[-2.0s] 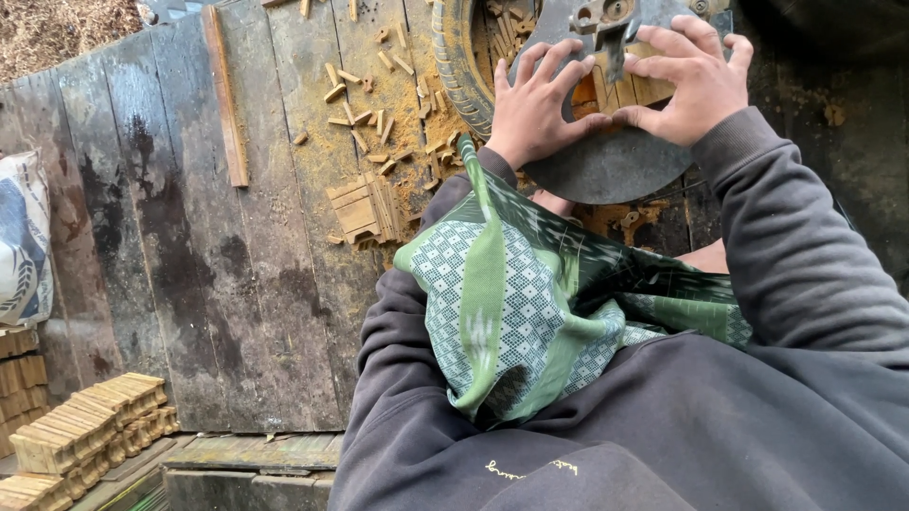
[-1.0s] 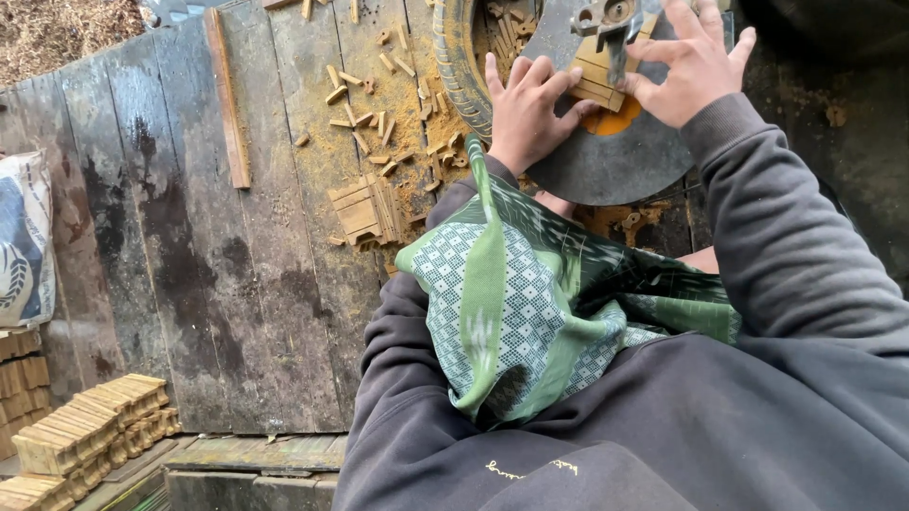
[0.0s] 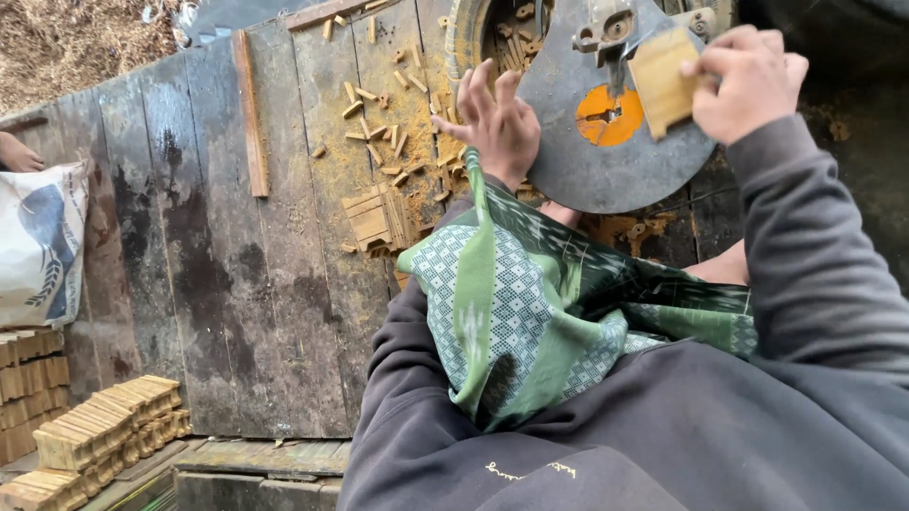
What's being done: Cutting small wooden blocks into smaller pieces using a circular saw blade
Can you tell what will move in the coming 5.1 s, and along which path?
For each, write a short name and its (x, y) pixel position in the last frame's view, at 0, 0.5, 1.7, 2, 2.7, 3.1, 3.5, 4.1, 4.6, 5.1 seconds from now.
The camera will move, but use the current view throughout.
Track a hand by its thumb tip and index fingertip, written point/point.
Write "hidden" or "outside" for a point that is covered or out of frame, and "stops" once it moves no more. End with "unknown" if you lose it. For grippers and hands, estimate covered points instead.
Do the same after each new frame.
grooved wooden block: (665, 82) (620, 163) (614, 151) (615, 149) (629, 134) (633, 122) (632, 118) (629, 114) (628, 108) (628, 103)
left hand: (513, 108)/(520, 83) (592, 160)/(589, 132) (586, 146)/(594, 123) (586, 144)/(593, 122) (598, 154)/(596, 116) (613, 156)/(596, 109) (612, 150)/(598, 104) (610, 145)/(595, 101) (609, 141)/(594, 95) (611, 134)/(593, 91)
right hand: (697, 78)/(690, 82) (598, 208)/(628, 150) (595, 183)/(618, 143) (595, 181)/(618, 141) (622, 169)/(625, 135) (624, 153)/(631, 117) (623, 148)/(630, 114) (623, 143)/(629, 110) (622, 138)/(628, 106) (623, 132)/(627, 99)

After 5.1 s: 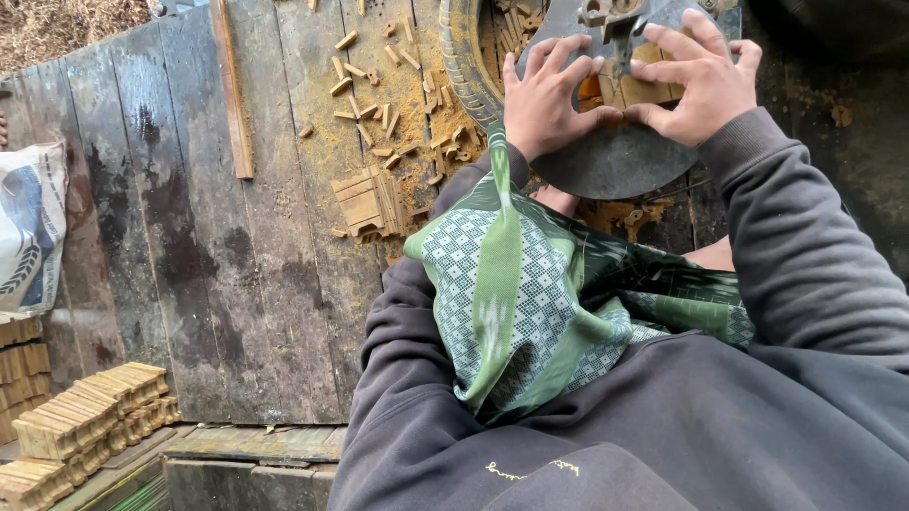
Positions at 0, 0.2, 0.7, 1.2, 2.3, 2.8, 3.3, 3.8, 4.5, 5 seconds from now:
grooved wooden block: (636, 80) (635, 76) (629, 65) (613, 60) (356, 201) stops
left hand: (617, 113)/(600, 66) (620, 113)/(595, 67) (601, 100)/(577, 86) (601, 98)/(588, 74) (502, 168)/(492, 152) unknown
right hand: (630, 111)/(635, 75) (635, 96)/(636, 71) (634, 78)/(633, 55) (632, 61)/(638, 50) unknown

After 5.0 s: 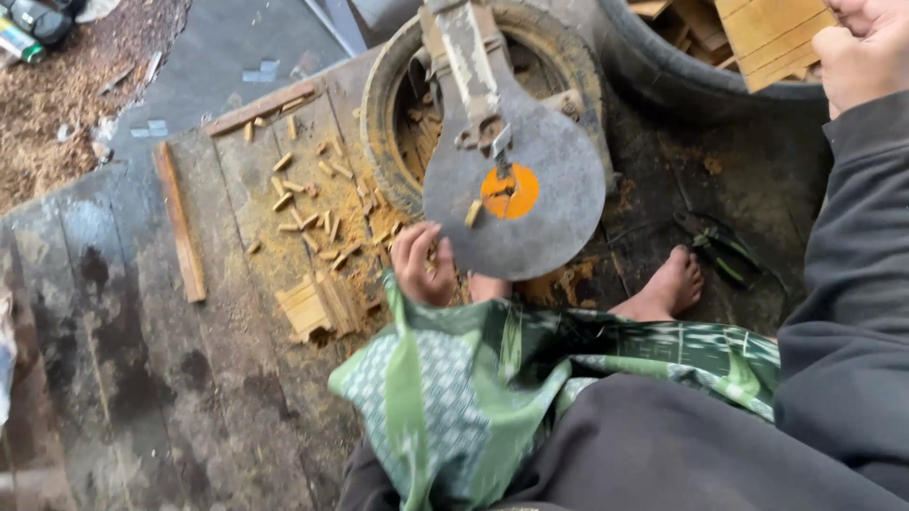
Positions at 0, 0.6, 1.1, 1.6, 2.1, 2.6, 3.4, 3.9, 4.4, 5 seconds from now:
grooved wooden block: (775, 35) (558, 219) (533, 232) (519, 231) (520, 228) (519, 223) (530, 208) (530, 198) (528, 193) (528, 186)
left hand: (443, 240)/(439, 229) (419, 205)/(404, 187) (505, 240)/(495, 205) (501, 238)/(498, 214) (500, 236)/(496, 213) (501, 232)/(495, 210) (505, 227)/(498, 184) (515, 225)/(497, 181) (517, 222)/(495, 177) (515, 216)/(493, 172)
right hand: (818, 39)/(802, 7) (604, 225)/(585, 221) (525, 262)/(544, 214) (511, 261)/(525, 219) (510, 257)/(523, 215) (512, 252)/(523, 210) (535, 238)/(527, 200) (523, 227)/(525, 189) (523, 218)/(520, 183) (525, 213)/(521, 176)

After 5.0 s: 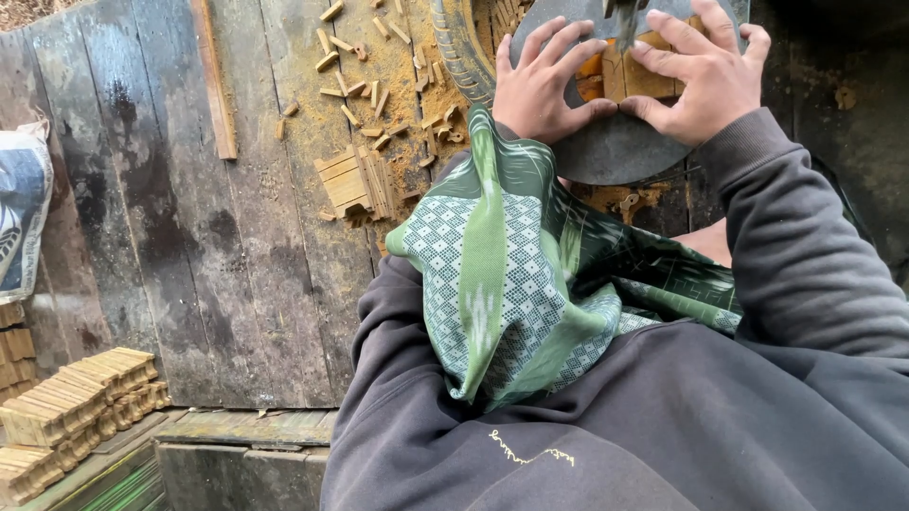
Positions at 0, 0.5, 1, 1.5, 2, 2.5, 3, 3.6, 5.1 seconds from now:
grooved wooden block: (642, 68) (641, 61) (638, 52) (633, 40) (611, 39) (602, 29) (666, 63) (617, 139) (616, 120)
left hand: (613, 107)/(602, 43) (611, 100)/(602, 38) (615, 95)/(600, 36) (601, 81)/(582, 53) (603, 81)/(578, 31) (598, 71)/(592, 32) (537, 88)/(529, 62) (600, 168)/(597, 106) (593, 145)/(594, 96)
right hand: (628, 103)/(636, 54) (627, 98)/(637, 48) (630, 79)/(638, 45) (632, 64)/(640, 33) (631, 50)/(642, 20) (639, 31)/(646, 14) (692, 58)/(691, 72) (599, 188)/(631, 130) (598, 159)/(625, 117)

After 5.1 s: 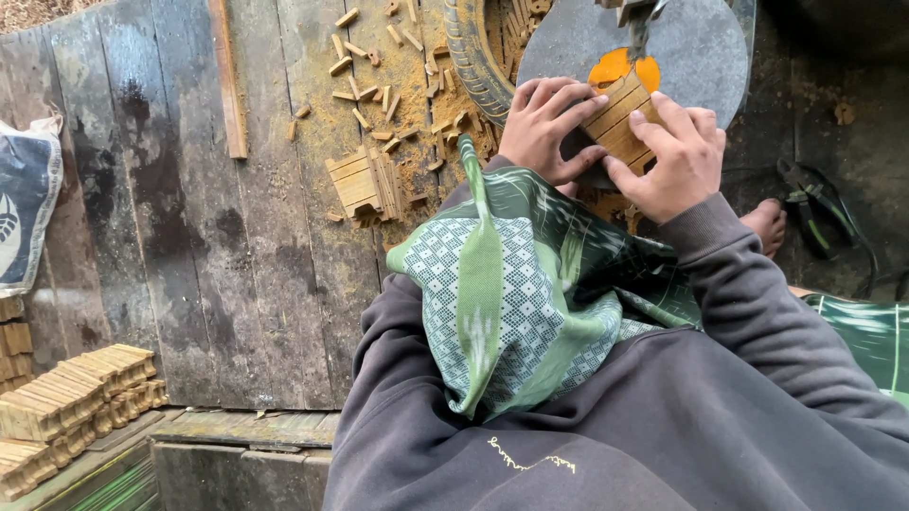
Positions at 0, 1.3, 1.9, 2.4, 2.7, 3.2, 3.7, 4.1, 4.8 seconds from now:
grooved wooden block: (626, 124) (655, 96) (654, 87) (654, 81) (654, 80) (654, 73) (654, 67) (652, 64) (650, 59)
left hand: (604, 147)/(606, 100) (626, 138)/(622, 62) (627, 131)/(622, 56) (629, 128)/(621, 52) (629, 124)/(620, 48) (630, 119)/(620, 44) (629, 114)/(618, 37) (628, 109)/(616, 34) (629, 103)/(615, 30)
right hand: (608, 161)/(635, 121) (640, 134)/(658, 87) (642, 127)/(658, 79) (642, 120)/(657, 73) (642, 116)/(656, 68) (642, 111)/(656, 61) (641, 107)/(654, 56) (640, 103)/(653, 51) (645, 91)/(652, 47)

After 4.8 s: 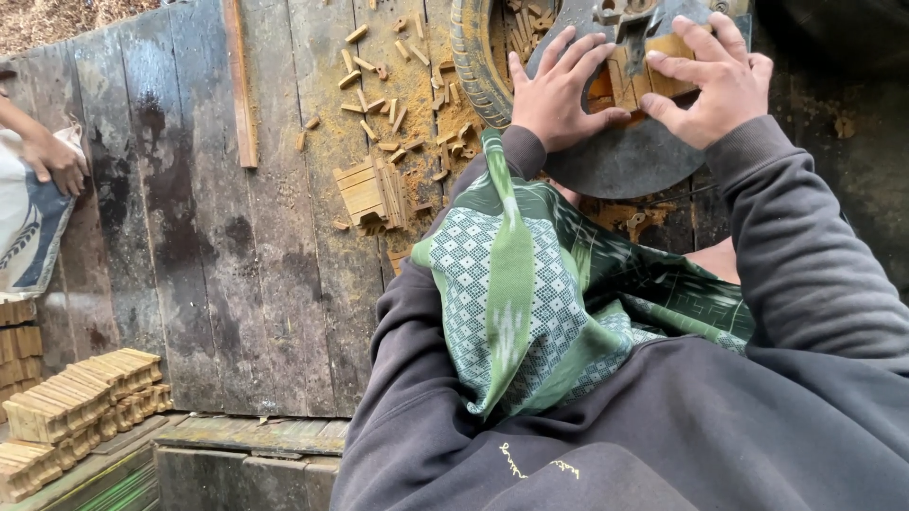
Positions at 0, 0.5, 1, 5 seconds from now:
grooved wooden block: (649, 72) (641, 62) (621, 61) (357, 192)
left hand: (629, 115)/(615, 44) (610, 107)/(598, 55) (612, 100)/(573, 84) (380, 184)/(326, 197)
right hand: (644, 103)/(650, 61) (645, 87)/(651, 49) (641, 74)/(651, 48) unknown

